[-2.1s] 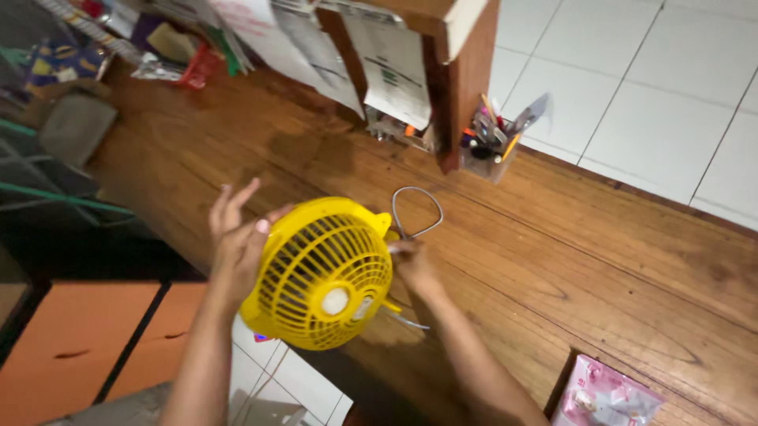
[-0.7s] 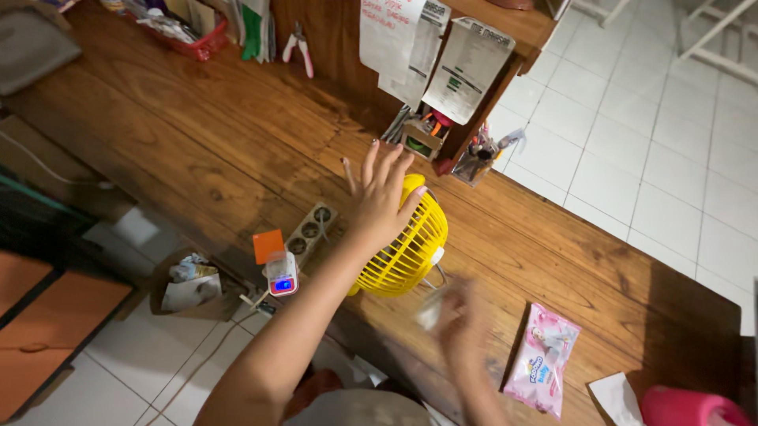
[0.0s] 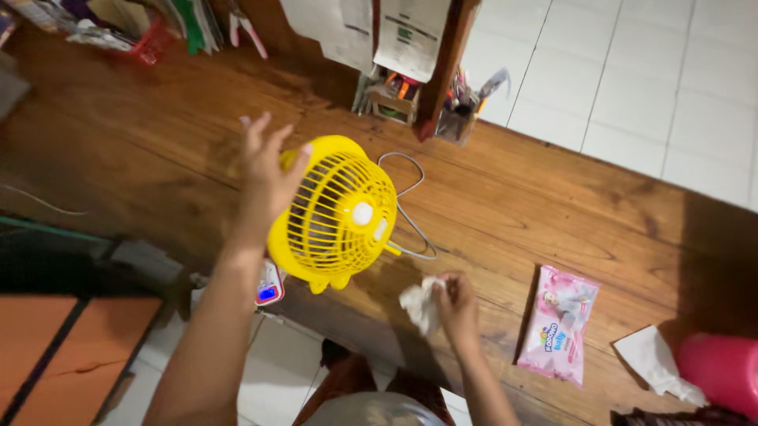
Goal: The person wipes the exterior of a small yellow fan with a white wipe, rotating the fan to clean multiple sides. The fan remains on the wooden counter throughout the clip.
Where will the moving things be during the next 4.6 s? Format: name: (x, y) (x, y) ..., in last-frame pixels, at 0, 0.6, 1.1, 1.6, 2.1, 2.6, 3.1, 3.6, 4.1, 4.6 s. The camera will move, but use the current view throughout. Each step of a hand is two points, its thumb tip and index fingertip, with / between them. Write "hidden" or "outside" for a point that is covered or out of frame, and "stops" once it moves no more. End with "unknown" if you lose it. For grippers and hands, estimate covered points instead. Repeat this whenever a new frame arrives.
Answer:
small yellow fan: (332, 213) (331, 203) (339, 201) (344, 200) (344, 198) (344, 205) (337, 209) stops
crumpled white wipe: (419, 303) (384, 255) (411, 216) (388, 223) (394, 230) (396, 208) (398, 215) (396, 211) (395, 207) (391, 176)
left hand: (308, 152)/(291, 131) (287, 145)/(285, 139) (293, 146)/(295, 139) (301, 151)/(301, 141) (302, 150)/(301, 138) (310, 160)/(303, 149) stops
right hand: (435, 284)/(436, 280) (383, 293)/(370, 275) (416, 208)/(409, 204) (397, 197)/(372, 208) (404, 200)/(380, 208) (412, 191)/(382, 195) (408, 183)/(381, 189) (401, 216)/(386, 193) (404, 193)/(388, 194) (399, 183)/(385, 179)

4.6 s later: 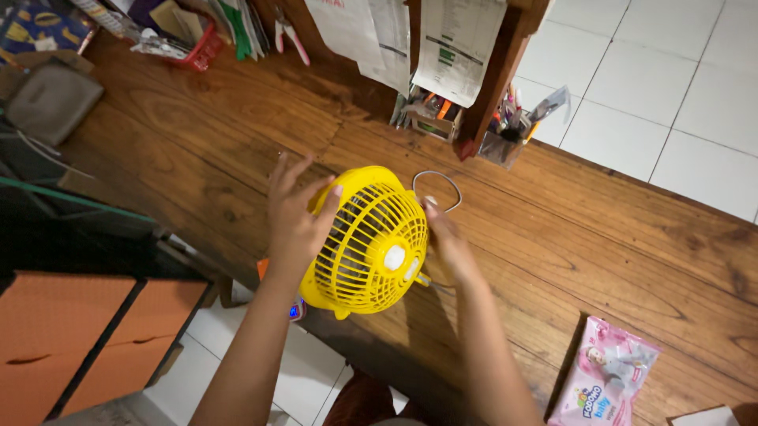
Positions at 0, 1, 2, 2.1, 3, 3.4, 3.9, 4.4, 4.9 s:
small yellow fan: (362, 241) (343, 255) (360, 253) (362, 253) (375, 248) stops
crumpled white wipe: (430, 204) (359, 236) (393, 301) (405, 301) (436, 307) (427, 268) stops
left hand: (338, 193)/(330, 181) (336, 188)/(329, 179) (349, 188)/(337, 181) (348, 186)/(338, 181) (354, 182)/(345, 176) (349, 181)/(343, 177) (358, 188)/(350, 183) stops
right hand: (437, 214)/(424, 205) (373, 226)/(365, 213) (403, 285)/(397, 276) (420, 289)/(413, 282) (450, 299)/(444, 291) (425, 292)/(423, 278) (437, 255)/(438, 250) (432, 260)/(440, 253) (437, 277)/(437, 262)

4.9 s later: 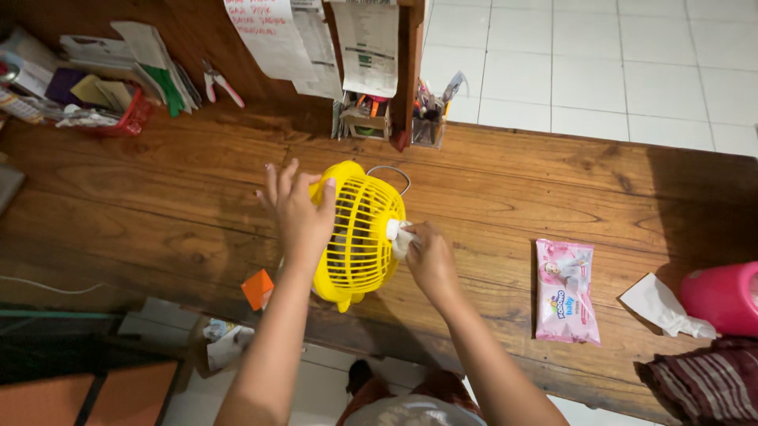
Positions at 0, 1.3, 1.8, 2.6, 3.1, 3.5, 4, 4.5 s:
small yellow fan: (353, 234) (357, 231) (360, 227) (360, 241) (356, 253) (371, 260) (378, 301) (404, 295)
crumpled white wipe: (403, 240) (467, 217) (408, 225) (413, 257) (361, 325) (497, 318) (537, 347) (590, 349)
left hand: (331, 184)/(318, 183) (328, 185)/(318, 182) (329, 185)/(319, 181) (343, 188)/(336, 191) (350, 200)/(337, 191) (353, 218)/(381, 211) (389, 264)/(398, 242) (425, 255)/(402, 244)
right hand: (410, 245)/(406, 232) (471, 222)/(463, 209) (414, 232)/(411, 221) (416, 268)/(423, 267) (377, 337)/(371, 329) (501, 335)/(508, 325) (544, 352)/(551, 343) (597, 368)/(603, 358)

